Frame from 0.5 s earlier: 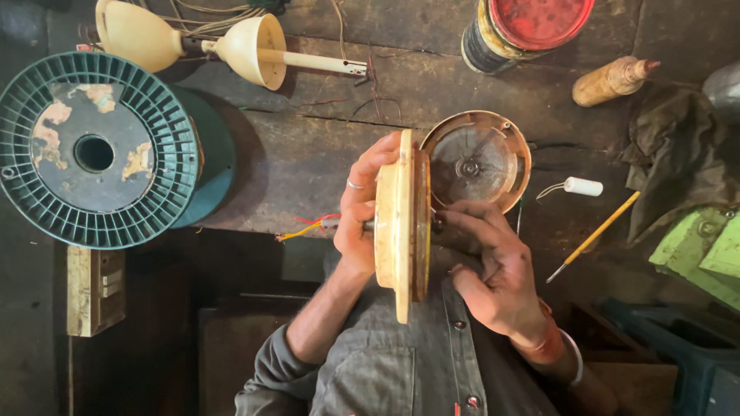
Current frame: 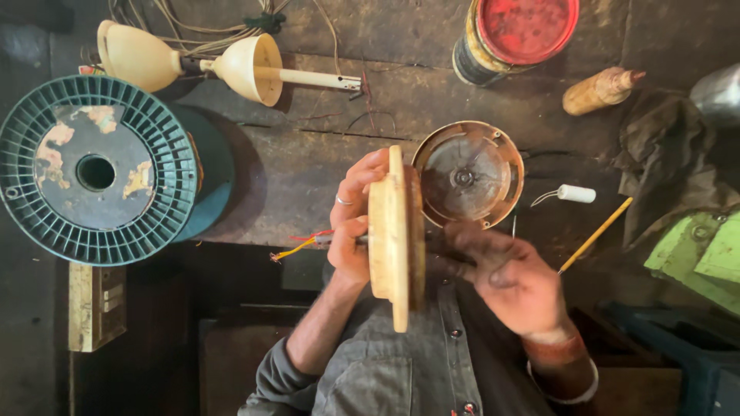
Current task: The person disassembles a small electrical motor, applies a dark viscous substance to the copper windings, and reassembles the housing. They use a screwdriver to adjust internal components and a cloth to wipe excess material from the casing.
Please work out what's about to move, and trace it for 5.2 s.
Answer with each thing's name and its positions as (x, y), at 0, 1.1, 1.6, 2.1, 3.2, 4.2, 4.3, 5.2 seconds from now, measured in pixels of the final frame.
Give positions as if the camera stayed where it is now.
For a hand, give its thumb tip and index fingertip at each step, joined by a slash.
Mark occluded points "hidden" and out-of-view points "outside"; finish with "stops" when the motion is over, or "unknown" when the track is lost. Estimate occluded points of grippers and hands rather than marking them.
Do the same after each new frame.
cream fan motor with copper windings: (397, 237) (367, 227) (368, 229) (375, 234) (388, 253) (358, 247) (365, 261) (455, 366)
dark brown cloth rag: (671, 159) (671, 159) (671, 159) (671, 159) (671, 159) (684, 395) (619, 372) outside
left hand: (361, 225)/(379, 176) (332, 203)/(344, 163) (333, 203)/(347, 165) (348, 209)/(352, 171) (353, 227)/(389, 203) (347, 240)/(369, 237) (351, 234)/(377, 228) (467, 332)/(493, 329)
right hand: (501, 279)/(462, 236) (505, 119)/(537, 72) (476, 122)/(544, 67) (410, 245)/(413, 203) (594, 164)/(616, 154) (585, 285)/(611, 263) (587, 339)/(617, 315) (492, 405)/(506, 407)

